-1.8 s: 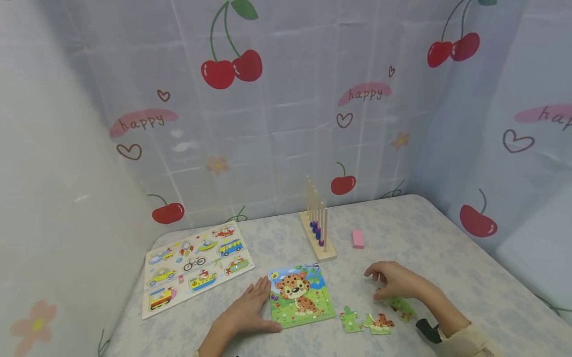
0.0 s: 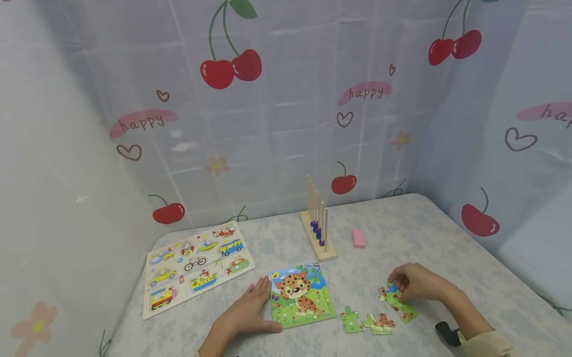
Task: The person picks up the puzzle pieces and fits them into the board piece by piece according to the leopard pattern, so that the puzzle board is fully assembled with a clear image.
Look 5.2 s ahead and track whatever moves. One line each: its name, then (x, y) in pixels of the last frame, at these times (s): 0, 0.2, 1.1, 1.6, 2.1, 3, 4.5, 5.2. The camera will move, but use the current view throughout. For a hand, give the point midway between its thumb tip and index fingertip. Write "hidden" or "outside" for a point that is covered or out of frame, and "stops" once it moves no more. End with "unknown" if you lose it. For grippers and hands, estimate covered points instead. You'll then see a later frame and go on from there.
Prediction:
blue and green puzzle piece: (389, 293) (386, 291) (334, 281) (319, 283) (317, 284) stops
right hand: (397, 294) (395, 293) (340, 282) (321, 286) (320, 288) (320, 289) (351, 319) (348, 314)

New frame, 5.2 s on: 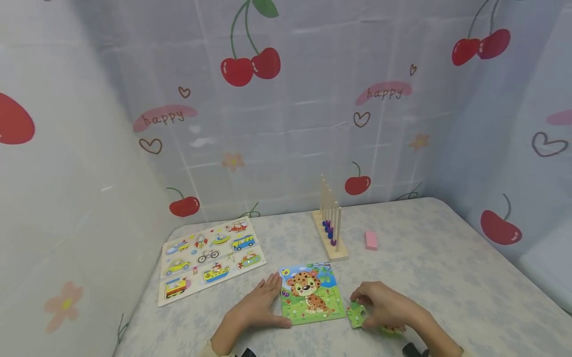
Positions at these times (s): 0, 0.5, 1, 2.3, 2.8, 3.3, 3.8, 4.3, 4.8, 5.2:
green grass puzzle piece: (357, 315) (346, 304) (324, 299) (292, 307) stops
right hand: (358, 316) (348, 304) (325, 299) (296, 308) (296, 306) (298, 307) (300, 306) (328, 300) (367, 311) (386, 323)

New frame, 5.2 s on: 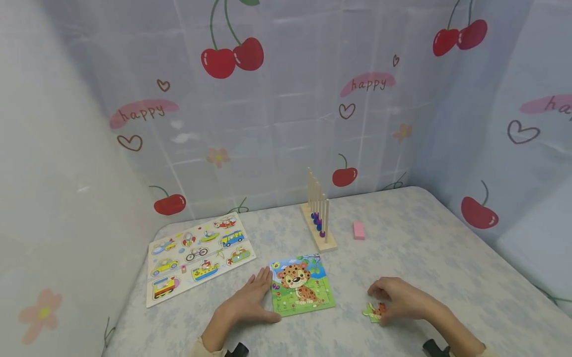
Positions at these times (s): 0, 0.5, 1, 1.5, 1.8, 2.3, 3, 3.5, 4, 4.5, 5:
leopard body puzzle piece: (377, 312) (378, 312) (374, 309) (351, 296) (328, 290) (309, 291) (305, 294) stops
right hand: (374, 310) (385, 315) (380, 313) (357, 298) (333, 292) (312, 296) (308, 299) (307, 298) (309, 299) (333, 294) (370, 292)

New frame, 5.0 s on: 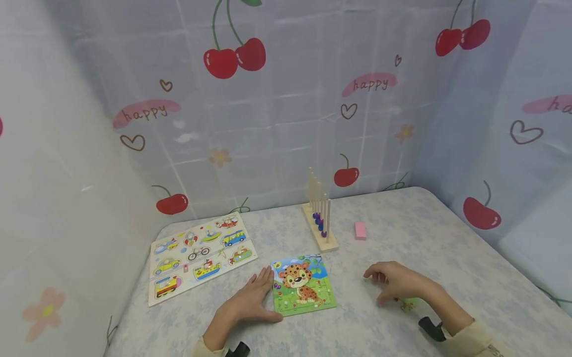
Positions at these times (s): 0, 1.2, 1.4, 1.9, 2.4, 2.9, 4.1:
green puzzle piece with leopard tail: (407, 302) (405, 299) (405, 300) (395, 295) (369, 287) (333, 284) hidden
right hand: (372, 292) (408, 302) (408, 302) (398, 297) (370, 288) (337, 286) unknown

